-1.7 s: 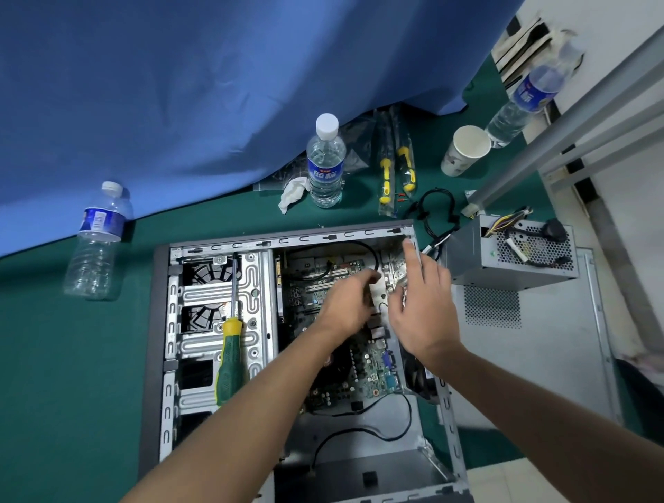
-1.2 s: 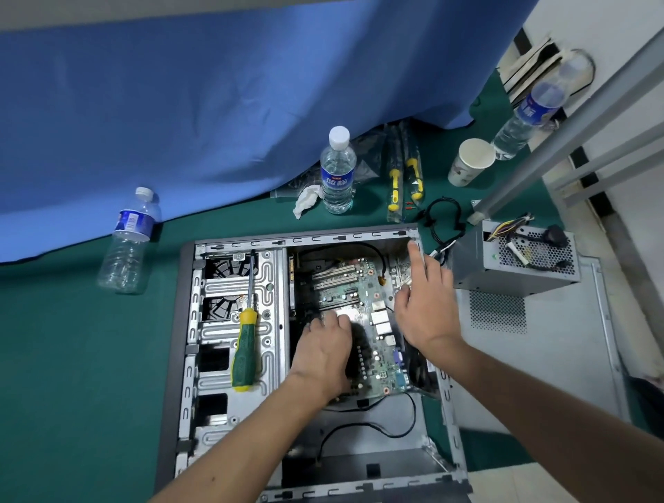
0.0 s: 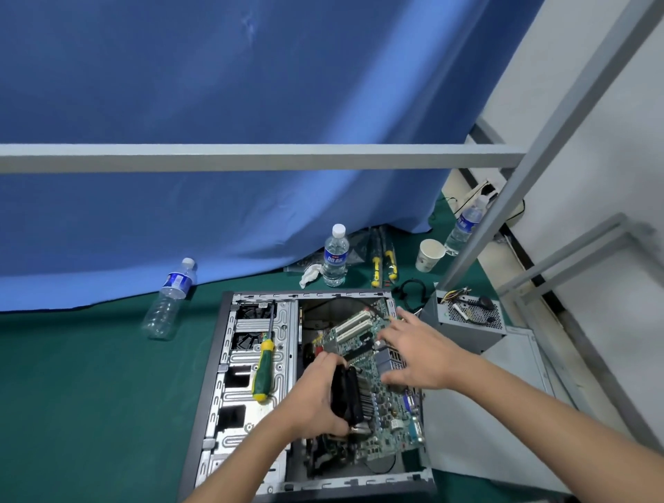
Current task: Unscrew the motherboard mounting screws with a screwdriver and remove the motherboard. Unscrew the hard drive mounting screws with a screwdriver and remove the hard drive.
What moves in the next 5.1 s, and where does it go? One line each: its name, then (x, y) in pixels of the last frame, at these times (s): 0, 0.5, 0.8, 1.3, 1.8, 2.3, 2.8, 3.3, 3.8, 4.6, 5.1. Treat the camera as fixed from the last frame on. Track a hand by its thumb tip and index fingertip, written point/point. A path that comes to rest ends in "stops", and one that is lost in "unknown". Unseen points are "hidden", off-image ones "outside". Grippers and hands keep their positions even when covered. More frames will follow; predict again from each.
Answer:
green motherboard with black CPU fan: (361, 386) (359, 384) (358, 376) (382, 361) (391, 375) (389, 375) (401, 374) (479, 397) (507, 409) (492, 406) (488, 401)
left hand: (353, 428)/(349, 366) (348, 432)/(340, 372) (348, 420)/(340, 361) (383, 403)/(384, 332) (404, 413)/(417, 350) (336, 358)/(320, 346) (372, 342)/(357, 335) (445, 363)/(434, 354) (467, 423)/(464, 403) (449, 419)/(441, 399) (413, 372)/(421, 358)
right hand: (374, 375)/(378, 335) (399, 304)/(392, 293) (367, 355)/(366, 313) (415, 365)/(417, 319) (437, 391)/(440, 350) (434, 388)/(438, 341) (427, 417)/(417, 342) (525, 438)/(496, 373) (526, 443)/(507, 386) (504, 450)/(488, 391) (444, 379)/(438, 349)

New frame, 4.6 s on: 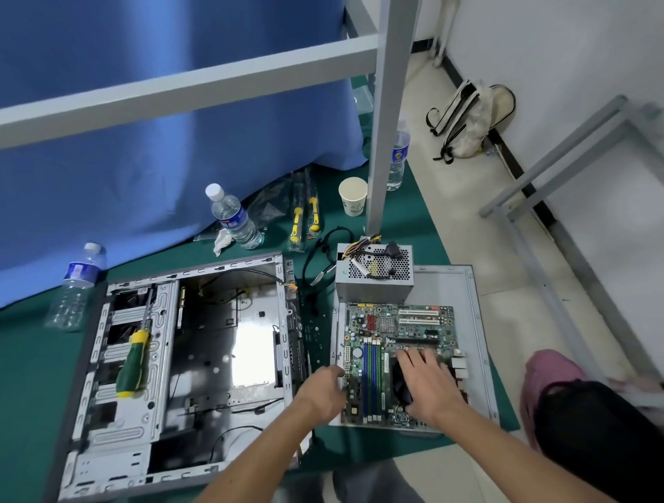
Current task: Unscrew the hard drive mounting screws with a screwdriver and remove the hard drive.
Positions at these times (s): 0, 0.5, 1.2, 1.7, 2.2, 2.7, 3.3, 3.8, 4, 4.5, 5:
green motherboard with black CPU fan: (398, 363) (60, 459) stops
green and yellow screwdriver: (139, 341) (139, 341) (140, 342) (164, 326) (167, 330) (161, 329) (108, 321) (111, 325) (97, 317) (109, 316) hidden
left hand: (340, 387)/(343, 363) (277, 352)/(289, 335) (136, 362)/(133, 374) (131, 357)/(131, 341) (142, 352)/(140, 325) stops
right hand: (407, 407)/(397, 347) (320, 353)/(321, 318) (166, 379)/(178, 342) (171, 328)/(169, 319) (155, 316)/(168, 316) (144, 315)/(163, 315) (57, 304)/(91, 297) (64, 310)/(105, 287) (77, 303)/(63, 303) (85, 320)/(81, 295) (71, 309)/(103, 286)

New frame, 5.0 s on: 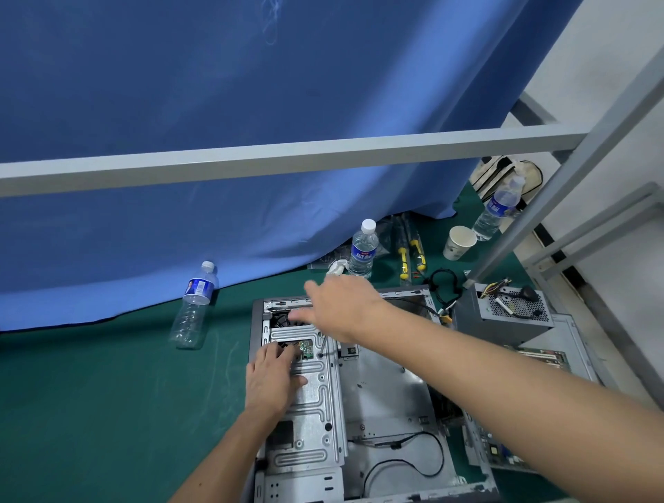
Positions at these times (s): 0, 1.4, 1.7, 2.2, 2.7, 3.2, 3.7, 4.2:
green and yellow screwdriver: hidden (316, 325) (316, 327) (322, 329) (326, 330) (323, 328) (322, 326) (341, 303)
left hand: (307, 370)/(299, 345) (308, 370)/(300, 346) (307, 370)/(299, 346) (307, 371)/(299, 347) (311, 371)/(299, 345) (317, 364)/(310, 355) (320, 354)/(316, 357) (314, 348)/(305, 343)
right hand: (303, 319)/(321, 301) (311, 327)/(306, 304) (317, 319)/(308, 304) (309, 325)/(317, 303) (313, 310)/(316, 299) (325, 309)/(308, 304) (314, 307)/(310, 305) (342, 280)/(341, 283)

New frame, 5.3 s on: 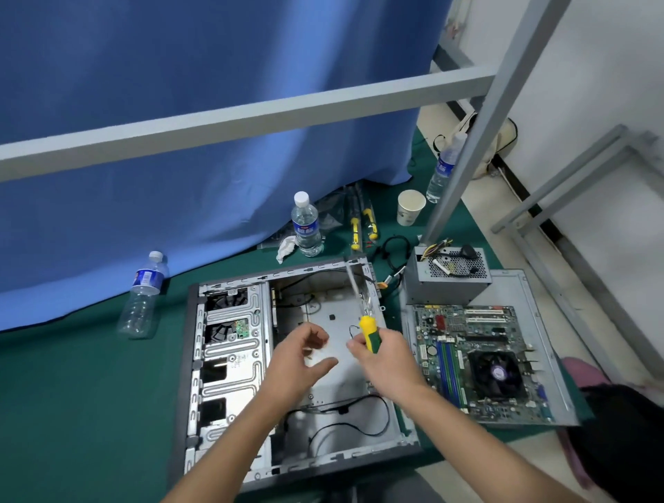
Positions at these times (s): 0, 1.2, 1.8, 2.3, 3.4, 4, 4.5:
green and yellow screwdriver: (367, 322) (423, 352) (297, 297) (253, 280) (202, 267) (212, 266) (210, 271)
left hand: (331, 365)/(320, 335) (287, 407)/(275, 319) (240, 372)/(248, 308) (232, 371)/(221, 300) stops
right hand: (356, 337)/(359, 344) (417, 365)/(412, 360) (302, 293)/(300, 290) (253, 276)/(258, 271) (193, 246)/(184, 249) (200, 263)/(209, 253) (186, 265)/(206, 250)

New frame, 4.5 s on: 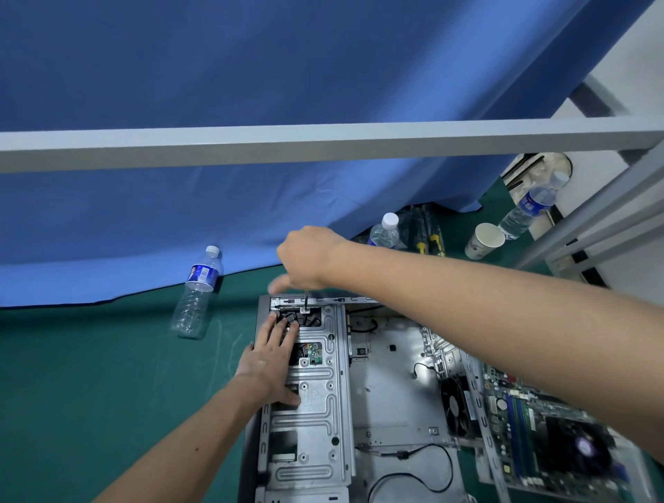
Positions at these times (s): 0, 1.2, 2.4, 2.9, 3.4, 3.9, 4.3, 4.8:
green and yellow screwdriver: (307, 294) (311, 283) (303, 283) (301, 282) (309, 282) (306, 282) (303, 280) (309, 289)
left hand: (300, 398)/(293, 317) (300, 398)/(293, 317) (300, 398)/(294, 316) (299, 398)/(294, 316) (300, 399)/(293, 316) (299, 398)/(294, 316) (299, 399)/(293, 317) (304, 369)/(292, 321)
right hand: (282, 282)/(307, 269) (297, 269)/(300, 262) (294, 258)/(288, 258) (295, 272)/(287, 263) (292, 263)/(301, 253) (302, 261)/(292, 257) (303, 265)/(292, 259) (295, 270)/(299, 253)

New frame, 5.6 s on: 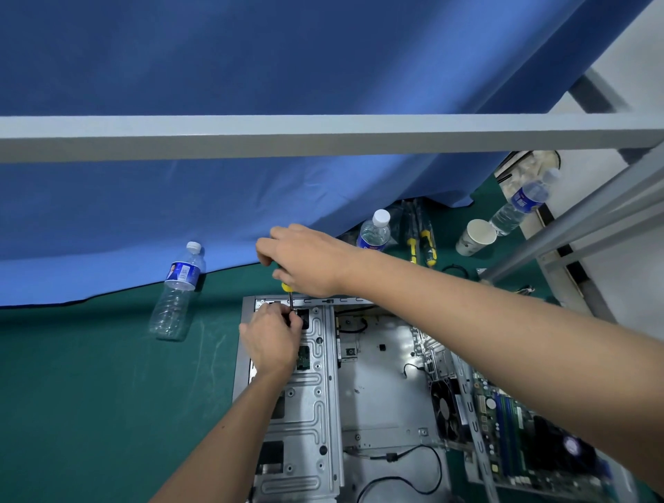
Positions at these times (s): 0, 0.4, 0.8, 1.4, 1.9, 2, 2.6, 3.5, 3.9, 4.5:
green and yellow screwdriver: (287, 286) (290, 286) (304, 269) (370, 281) (360, 297) (361, 307) (420, 352) (476, 419) (476, 420) (480, 361)
left hand: (289, 313)/(289, 318) (290, 315)/(289, 318) (289, 314)/(291, 318) (285, 310)/(288, 316) (297, 317)/(301, 321) (310, 323)/(313, 327) (398, 379)/(409, 369) (340, 428)/(316, 370) (341, 438)/(317, 372) (356, 432)/(322, 370)
right hand: (276, 266)/(269, 259) (279, 270)/(269, 261) (302, 248)/(292, 238) (396, 262)/(400, 266) (380, 307)/(377, 300) (371, 334)/(359, 321) (403, 383)/(402, 378) (472, 437)/(476, 448) (474, 438)/(477, 448) (470, 384)/(466, 366)

